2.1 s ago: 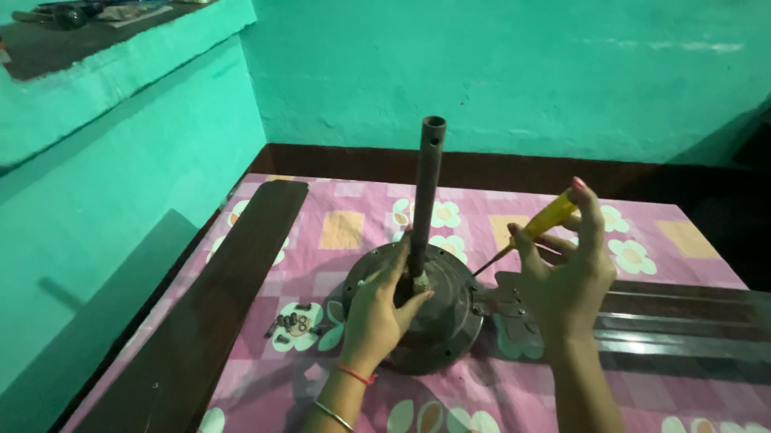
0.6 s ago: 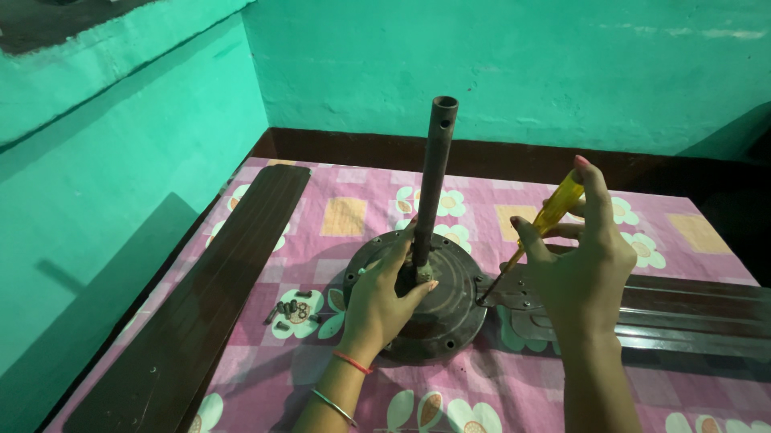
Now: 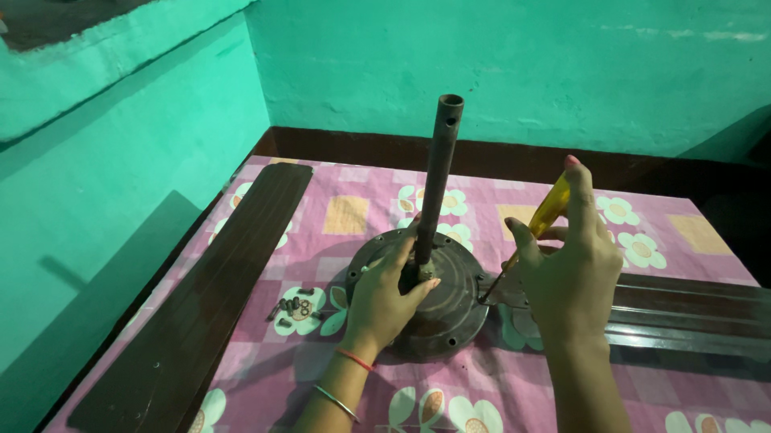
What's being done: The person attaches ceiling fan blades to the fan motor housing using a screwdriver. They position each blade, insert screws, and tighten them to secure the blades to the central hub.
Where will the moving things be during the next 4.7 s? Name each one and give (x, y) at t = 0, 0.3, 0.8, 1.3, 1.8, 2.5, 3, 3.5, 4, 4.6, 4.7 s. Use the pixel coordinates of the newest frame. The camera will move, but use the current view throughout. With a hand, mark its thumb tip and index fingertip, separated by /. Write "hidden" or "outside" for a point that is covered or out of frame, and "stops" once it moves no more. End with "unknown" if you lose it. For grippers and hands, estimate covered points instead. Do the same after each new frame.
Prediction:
yellow-handled screwdriver: (536, 227) (531, 225) (539, 221) (530, 223) (527, 219) (529, 215) (530, 215) (527, 215) (541, 212) (522, 216) (522, 216)
left hand: (439, 282)/(417, 219) (439, 280)/(419, 225) (432, 282)/(414, 218) (435, 283)/(414, 218) (435, 278)/(409, 225) (435, 275)/(410, 235) stops
right hand: (511, 226)/(572, 157) (511, 223)/(564, 163) (525, 224)/(572, 164) (511, 224)/(567, 160) (515, 222)/(567, 158) (513, 217)/(565, 152) (516, 216)/(570, 153) (520, 216)/(573, 146) (525, 211)/(589, 144) (510, 217)/(567, 146) (502, 219)/(561, 152)

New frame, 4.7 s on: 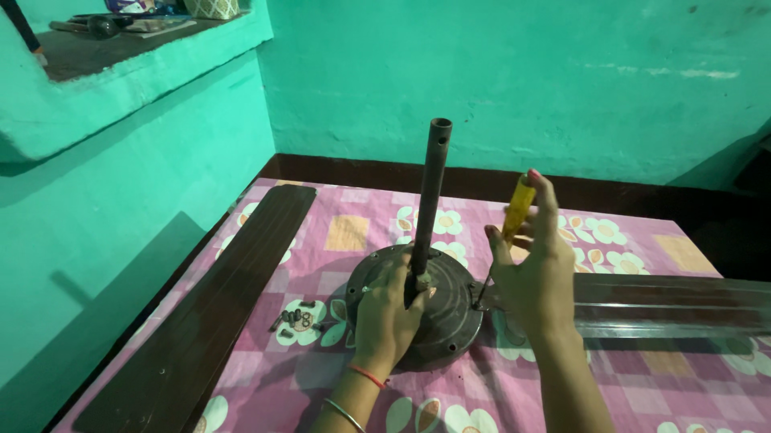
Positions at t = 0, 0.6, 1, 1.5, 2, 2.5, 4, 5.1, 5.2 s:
yellow-handled screwdriver: (510, 230) (520, 232) (526, 231) (517, 231) stops
right hand: (493, 233)/(540, 173) (512, 231)/(557, 171) (518, 230)/(559, 171) (507, 231)/(554, 168) (506, 230)/(551, 170) (504, 227)/(547, 169) (500, 230)/(543, 173) (502, 229)/(554, 174) (506, 230)/(559, 174)

